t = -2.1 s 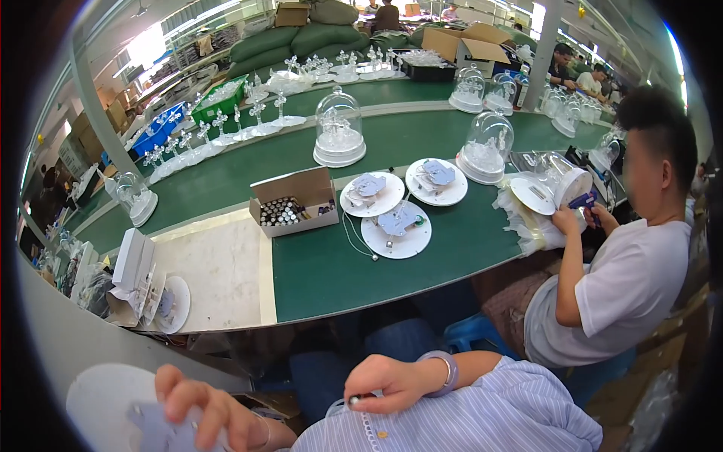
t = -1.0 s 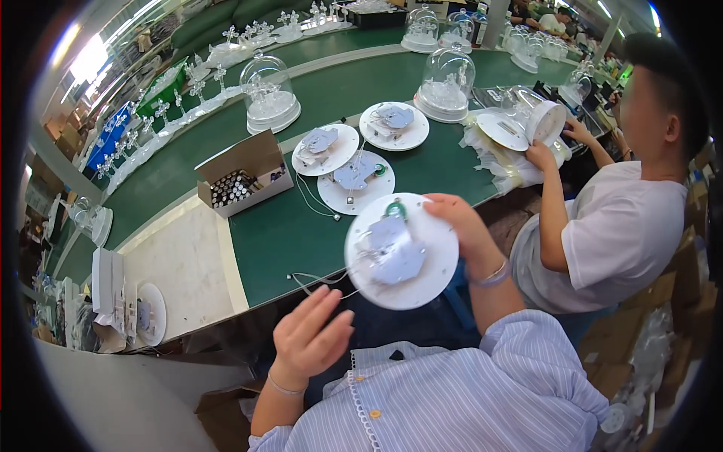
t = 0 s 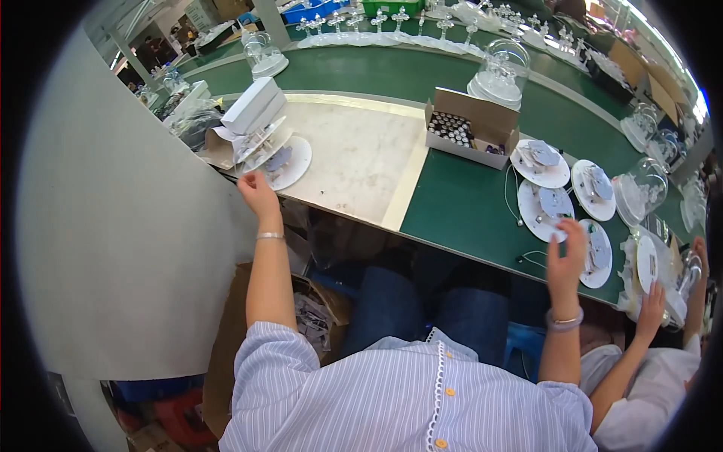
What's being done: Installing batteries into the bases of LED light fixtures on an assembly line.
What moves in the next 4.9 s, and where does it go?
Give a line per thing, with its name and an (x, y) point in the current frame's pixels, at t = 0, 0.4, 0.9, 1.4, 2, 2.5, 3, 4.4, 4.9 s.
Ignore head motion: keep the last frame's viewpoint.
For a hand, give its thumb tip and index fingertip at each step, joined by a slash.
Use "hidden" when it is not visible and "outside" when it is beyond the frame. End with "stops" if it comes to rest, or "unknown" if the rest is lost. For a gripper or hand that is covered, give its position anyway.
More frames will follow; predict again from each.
white round LED base with circuit board: (260, 140) (260, 128) (253, 98) (437, 177) (447, 190) (455, 187) stops
gold and blue AA battery: hidden hidden hidden hidden hidden hidden hidden (500, 128) (511, 169)
gold and blue AA battery: hidden hidden hidden hidden hidden hidden hidden (497, 135) (510, 176)
gold and blue AA battery: hidden hidden hidden hidden hidden hidden hidden (506, 139) (518, 174)
left hand: (258, 169)/(252, 170) (263, 145)/(260, 137) (247, 128)/(249, 117) (408, 208)/(424, 196) (399, 190)/(400, 186) (423, 177)/(425, 175) stops
right hand: (556, 237)/(560, 227) (478, 238)/(475, 235) (473, 241)/(470, 238) (476, 237)/(472, 232) (470, 145)/(470, 143) (458, 139)/(468, 145) (466, 145)/(468, 144) (509, 131)/(501, 128) (510, 152)/(505, 160)

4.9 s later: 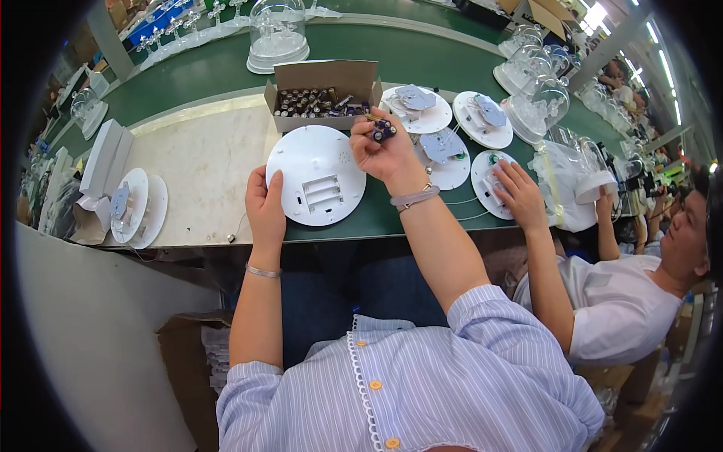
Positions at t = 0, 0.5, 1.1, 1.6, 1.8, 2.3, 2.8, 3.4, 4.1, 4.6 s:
white round LED base with circuit board: (316, 175) (316, 176) (316, 177) (315, 176) (313, 176) (298, 168) (298, 162) (291, 164) (293, 164) (300, 169)
gold and blue AA battery: (378, 128) (361, 133) (342, 161) (323, 183) (317, 185) (302, 179) (301, 176) (299, 173) (302, 173) (308, 178)
gold and blue AA battery: (380, 136) (373, 154) (363, 173) hidden hidden hidden hidden (374, 159) (378, 143) (337, 179)
gold and blue AA battery: (389, 131) (381, 158) (379, 182) hidden hidden hidden hidden (389, 169) (402, 171) hidden
right hand: (374, 110)/(370, 121) (370, 118)/(346, 128) (348, 152)/(326, 158) (331, 191)/(333, 177) (330, 186)/(333, 174) (320, 175)/(342, 145) (317, 176)/(329, 151) (368, 146)/(363, 149) (382, 133)/(365, 131) (323, 188)/(329, 183)

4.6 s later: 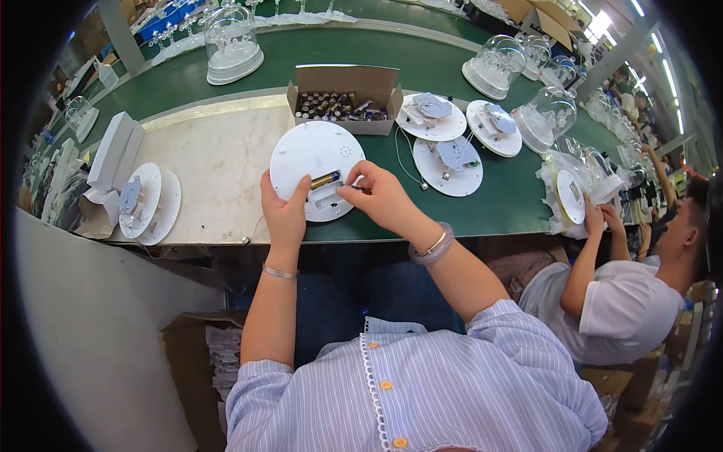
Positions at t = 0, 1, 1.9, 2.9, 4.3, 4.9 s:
white round LED base with circuit board: (317, 171) (319, 172) (310, 163) (301, 151) (328, 169) (328, 177)
gold and blue AA battery: (325, 180) (320, 185) (325, 166) (313, 153) (336, 175) (336, 184)
gold and blue AA battery: (355, 182) (323, 198) (336, 168) (326, 157) (344, 182) (342, 193)
gold and blue AA battery: hidden hidden hidden (399, 201) (382, 198) (362, 198)
left hand: (305, 176)/(286, 165) (295, 179)/(287, 169) (318, 195)/(304, 178) (297, 184)/(287, 168) (317, 183)/(309, 173) (298, 185)/(294, 172)
right hand: (341, 190)/(346, 186) (319, 200)/(336, 190) (335, 182)/(342, 164) (386, 160)/(388, 149) (377, 198)/(392, 177) (363, 201)/(364, 186)

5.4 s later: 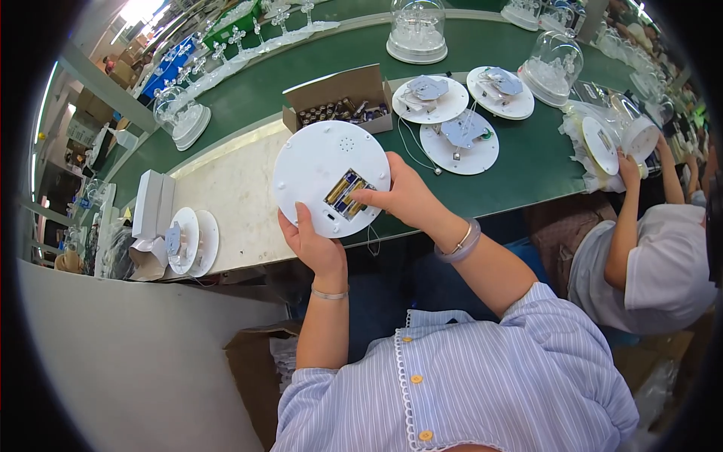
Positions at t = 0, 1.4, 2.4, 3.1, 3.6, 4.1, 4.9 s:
white round LED base with circuit board: (332, 179) (342, 161) (284, 175) (171, 313) (164, 364) (277, 242) (527, 201)
gold and blue AA battery: (340, 188) (353, 171) (287, 188) hidden hidden (306, 270) hidden
gold and blue AA battery: (349, 195) (364, 178) (302, 196) hidden hidden (323, 273) hidden
gold and blue AA battery: (358, 203) (374, 185) (315, 204) hidden hidden (338, 277) hidden
right hand: (356, 195)/(368, 166) (385, 187)/(390, 171) (415, 262)/(414, 267) (444, 296)/(426, 308) (445, 337)/(430, 341) (459, 242)/(441, 234) (565, 182)/(543, 171)

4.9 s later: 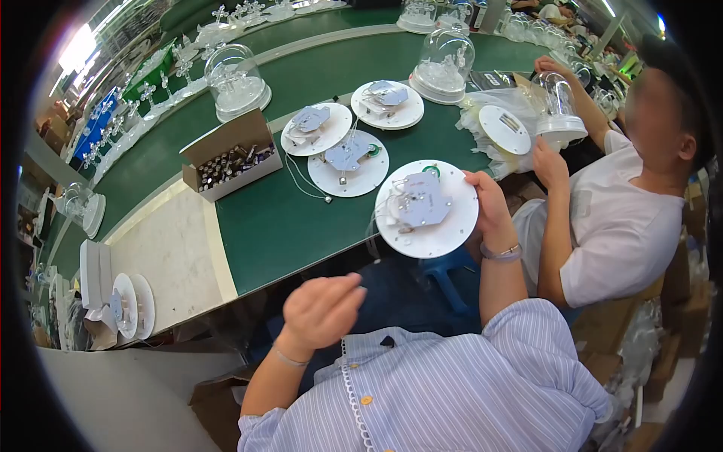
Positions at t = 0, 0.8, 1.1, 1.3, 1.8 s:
white round LED base with circuit board: (427, 208) (426, 163) stops
left hand: (347, 296)/(357, 290) (225, 289)/(220, 281) (152, 308)/(136, 300) (147, 308)/(135, 295) (141, 313)/(131, 298)
right hand: (466, 178)/(440, 173) (444, 152)/(456, 133) (354, 215)/(342, 195) (316, 247)/(303, 239) (310, 254)/(301, 250)

